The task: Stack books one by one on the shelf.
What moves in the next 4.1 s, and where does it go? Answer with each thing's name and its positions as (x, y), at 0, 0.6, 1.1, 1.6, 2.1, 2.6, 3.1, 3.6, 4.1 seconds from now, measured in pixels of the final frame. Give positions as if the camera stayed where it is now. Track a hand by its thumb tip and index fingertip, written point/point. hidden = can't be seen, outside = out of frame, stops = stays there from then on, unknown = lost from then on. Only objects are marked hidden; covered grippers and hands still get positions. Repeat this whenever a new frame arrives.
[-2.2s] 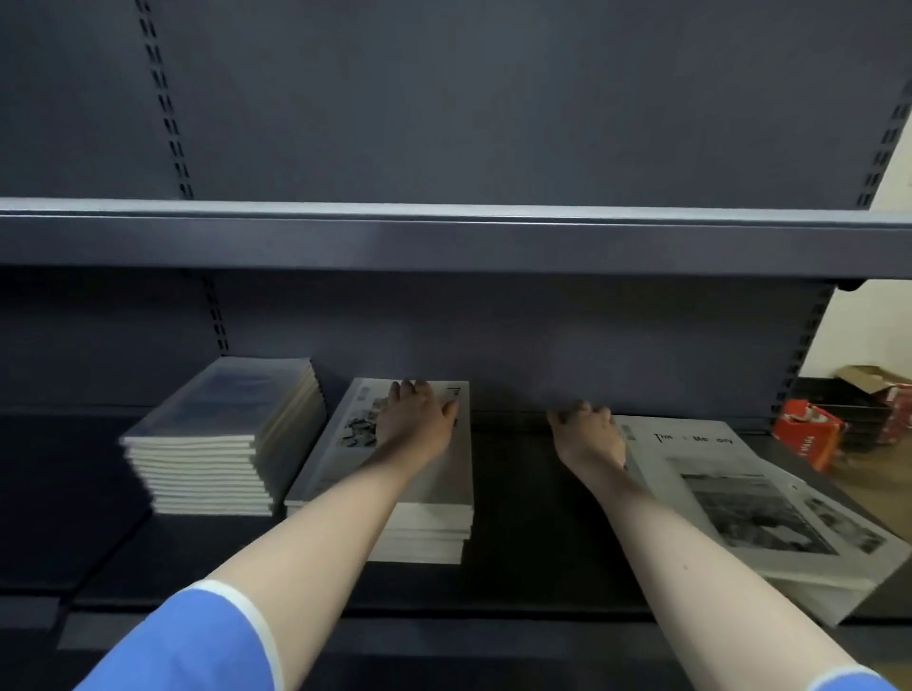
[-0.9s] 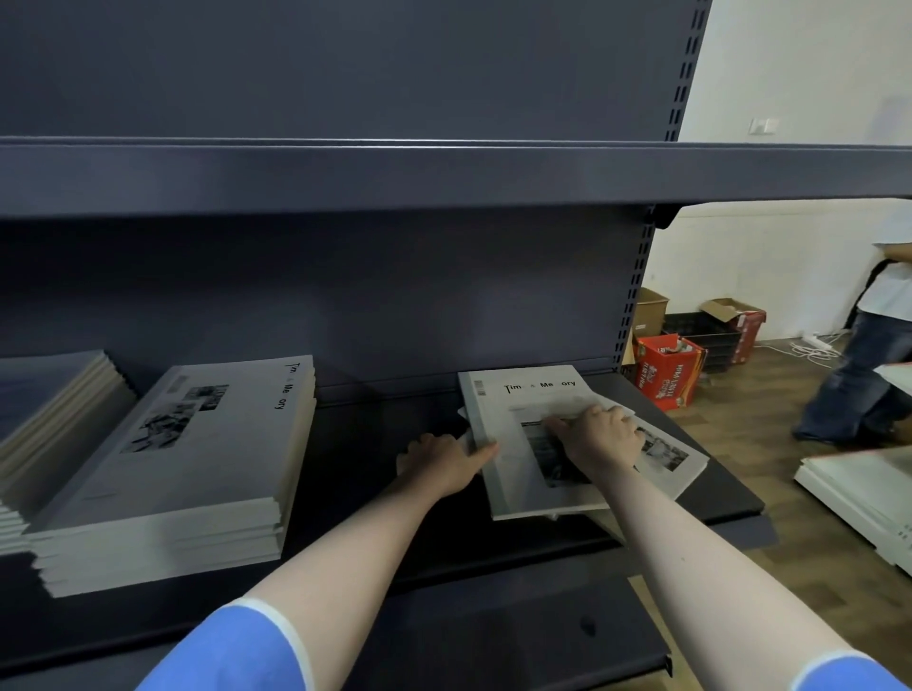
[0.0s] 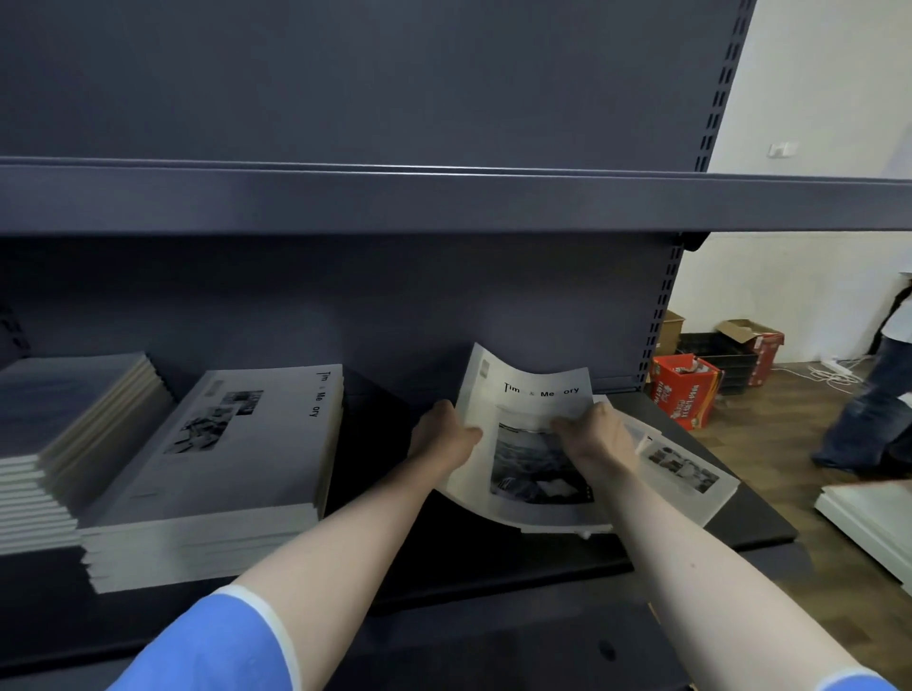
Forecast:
large white book with seascape photo: (527, 449) (386, 409) (267, 435) (232, 450) (231, 439) stops
left hand: (477, 426)/(449, 417) (330, 384)/(315, 379) (209, 413)/(193, 405) (172, 421)/(146, 434) (152, 442)/(150, 432) (155, 437)/(161, 421) (153, 433)/(160, 417) (248, 381)/(214, 361) (387, 377)/(352, 351)
right hand: (562, 423)/(586, 420) (426, 373)/(461, 371) (329, 392)/(370, 383) (311, 403)/(348, 408) (306, 395)/(341, 399) (317, 397)/(338, 392) (318, 395)/(331, 398) (363, 378)/(392, 382) (506, 396)/(538, 394)

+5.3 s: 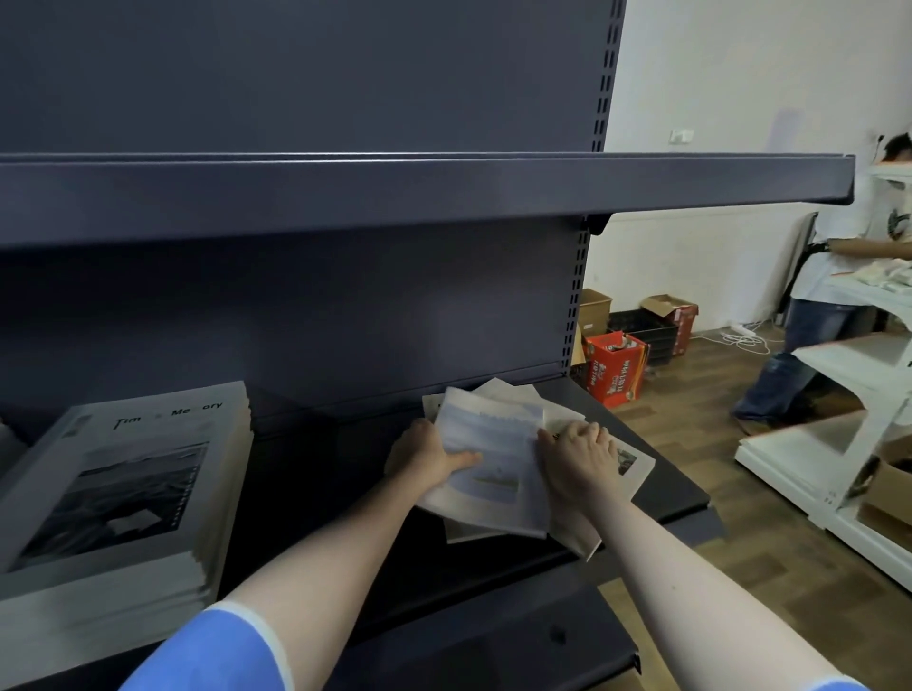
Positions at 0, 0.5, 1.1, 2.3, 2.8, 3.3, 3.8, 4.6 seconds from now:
small notebook with lavender cover: (487, 462) (463, 442) (242, 434) outside outside outside outside outside
left hand: (481, 451)/(432, 440) (441, 415)/(412, 416) (181, 416)/(162, 418) outside outside outside outside (175, 384)/(121, 361)
right hand: (546, 429)/(583, 424) (502, 406)/(516, 419) (277, 374)/(310, 384) outside outside outside/(2, 415) outside (305, 384)/(343, 373)

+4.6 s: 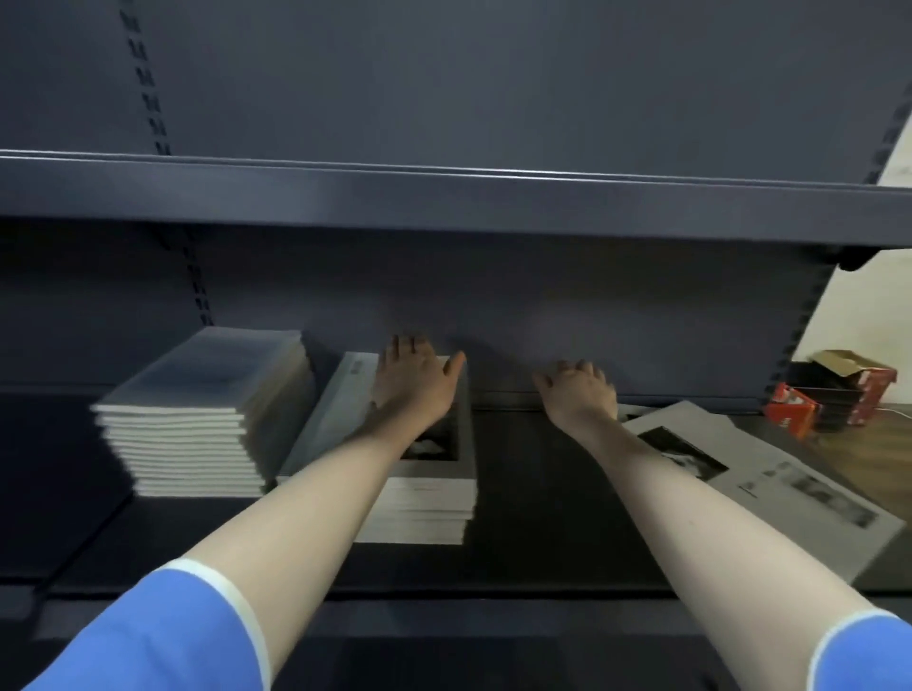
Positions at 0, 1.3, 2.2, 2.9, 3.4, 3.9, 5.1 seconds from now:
large white book with two photos: (762, 484) (732, 490) (633, 410) (447, 400) (398, 416) stops
left hand: (458, 348)/(414, 323) (674, 464)/(605, 458) (579, 390)/(539, 375) (409, 384)/(362, 391) (354, 402)/(303, 393) (345, 387)/(320, 406) (483, 375)/(443, 347)
right hand: (540, 368)/(562, 365) (735, 461)/(781, 465) (656, 393)/(671, 408) (492, 374)/(495, 375) (456, 388)/(473, 403) (463, 403)/(471, 391) (591, 401)/(610, 399)

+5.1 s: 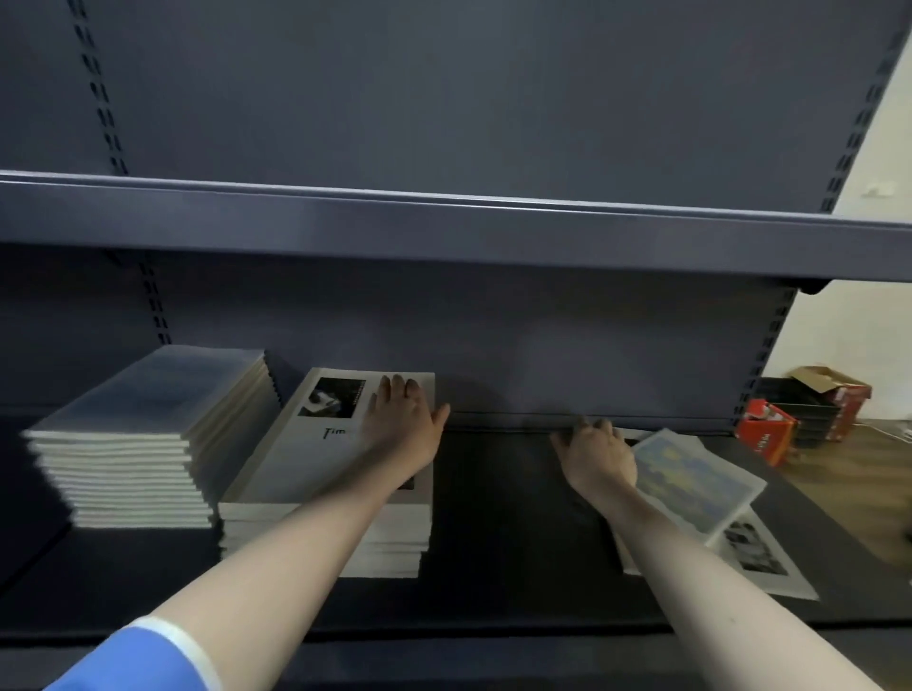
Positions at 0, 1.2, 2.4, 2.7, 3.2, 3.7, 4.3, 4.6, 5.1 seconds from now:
small notebook with blue and yellow cloud cover: (690, 484) (664, 493) (558, 424) (439, 399) (224, 386) (160, 395) (175, 384) (171, 382) (163, 383)
left hand: (446, 399)/(407, 370) (668, 507)/(602, 457) (555, 432)/(506, 408) (417, 402)/(382, 383) (174, 391)/(143, 380) (115, 396)/(68, 382) (137, 384)/(108, 387) (137, 381)/(111, 387) (173, 378)/(141, 351)
right hand: (557, 426)/(578, 422) (717, 498)/(763, 506) (583, 411)/(601, 443) (461, 376)/(484, 398) (251, 365)/(282, 388) (190, 369)/(238, 387) (221, 358)/(257, 372) (231, 356)/(263, 367) (315, 374)/(345, 374)

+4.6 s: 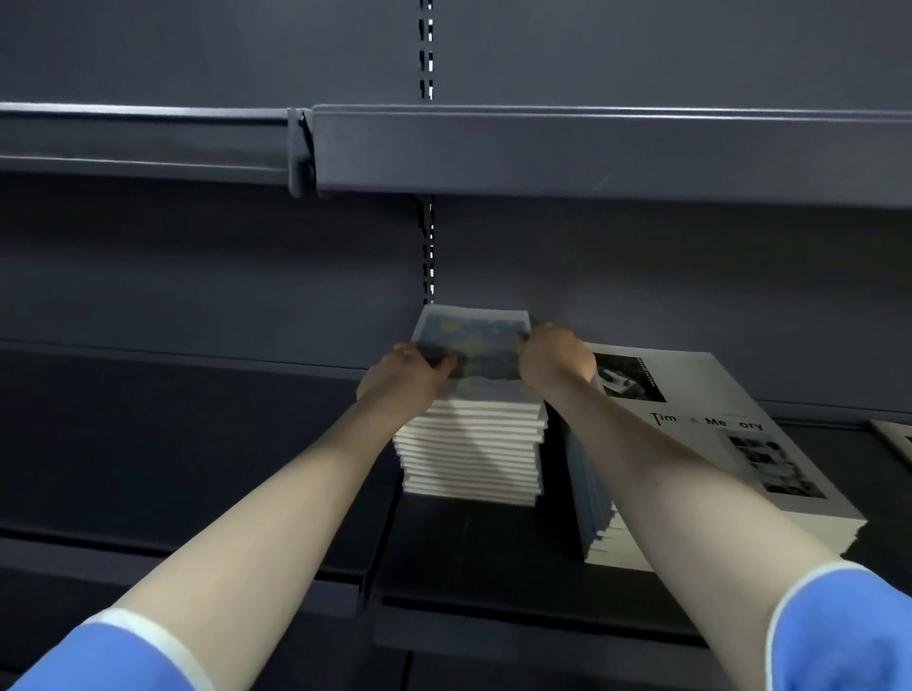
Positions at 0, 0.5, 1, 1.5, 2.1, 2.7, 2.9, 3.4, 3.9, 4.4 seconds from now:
large white book with two photos: outside outside outside outside outside outside outside outside (891, 419) (703, 408)
left hand: (456, 350)/(409, 353) (507, 349)/(457, 319) (899, 420)/(806, 352) outside/(898, 458) outside outside outside outside (826, 384)/(798, 375) (632, 386)/(620, 389)
right hand: (528, 327)/(546, 338) (636, 351)/(652, 352) outside outside outside outside outside outside (911, 390)/outside (732, 388)/(741, 393)

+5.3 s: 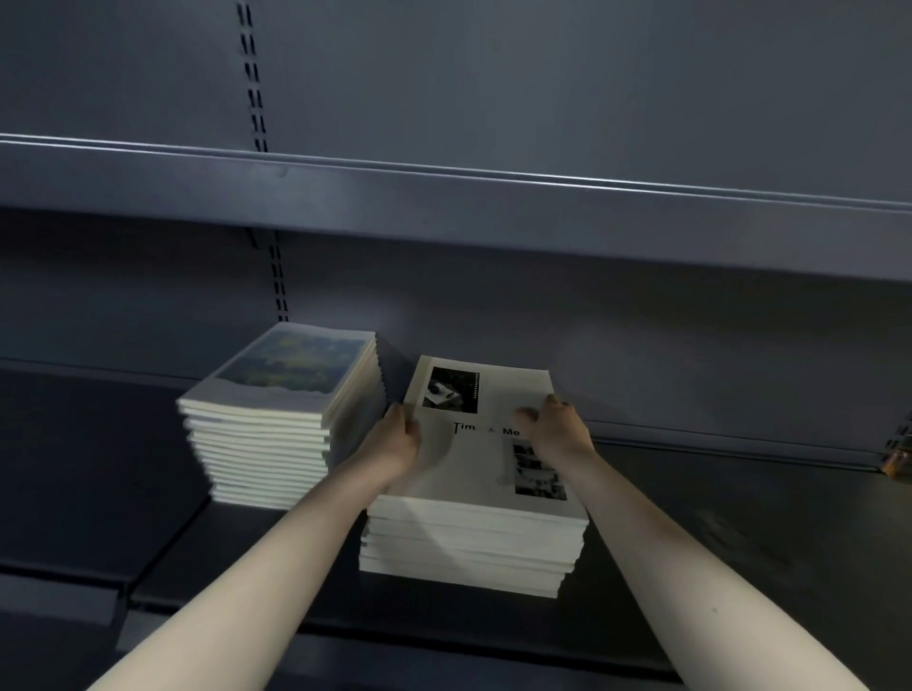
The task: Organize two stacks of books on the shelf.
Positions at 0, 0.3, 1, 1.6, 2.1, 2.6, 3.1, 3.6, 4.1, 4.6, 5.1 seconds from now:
left hand: (412, 415)/(405, 404) (404, 417)/(403, 425) (352, 442)/(390, 462) (363, 464)/(378, 459) (365, 458)/(372, 455) (366, 457)/(379, 465) (323, 465)/(366, 466) (355, 460)/(365, 474) (351, 447)/(379, 471) (370, 463)/(386, 458) (361, 446)/(373, 442)
right hand: (523, 411)/(538, 414) (530, 389)/(538, 392) (585, 462)/(549, 447) (598, 488)/(561, 461) (595, 489)/(559, 466) (594, 490)/(557, 471) (601, 485)/(558, 473) (585, 486)/(564, 470) (582, 471)/(547, 458) (591, 486)/(556, 469) (598, 483)/(557, 470)

